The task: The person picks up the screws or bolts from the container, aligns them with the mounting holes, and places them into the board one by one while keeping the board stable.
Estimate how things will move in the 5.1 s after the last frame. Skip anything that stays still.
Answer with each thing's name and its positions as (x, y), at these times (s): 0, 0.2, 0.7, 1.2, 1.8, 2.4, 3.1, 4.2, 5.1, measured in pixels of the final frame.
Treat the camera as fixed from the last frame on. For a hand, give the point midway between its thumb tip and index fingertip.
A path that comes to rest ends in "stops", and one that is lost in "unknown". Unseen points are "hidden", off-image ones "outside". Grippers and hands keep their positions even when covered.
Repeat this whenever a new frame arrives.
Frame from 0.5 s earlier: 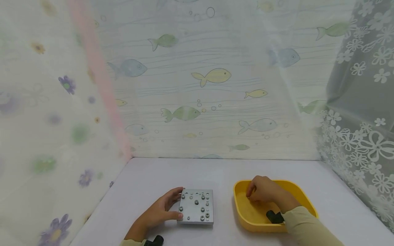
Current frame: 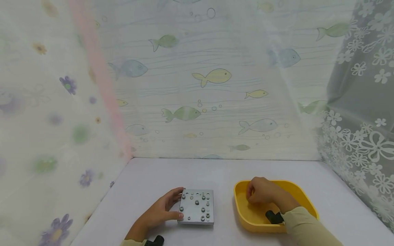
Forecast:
small silver screw: hidden hidden (244, 191) (238, 189) (222, 182) (207, 191) stops
right hand: (248, 200) (247, 199) (243, 193) (238, 186) (221, 179) (207, 187) (206, 190) stops

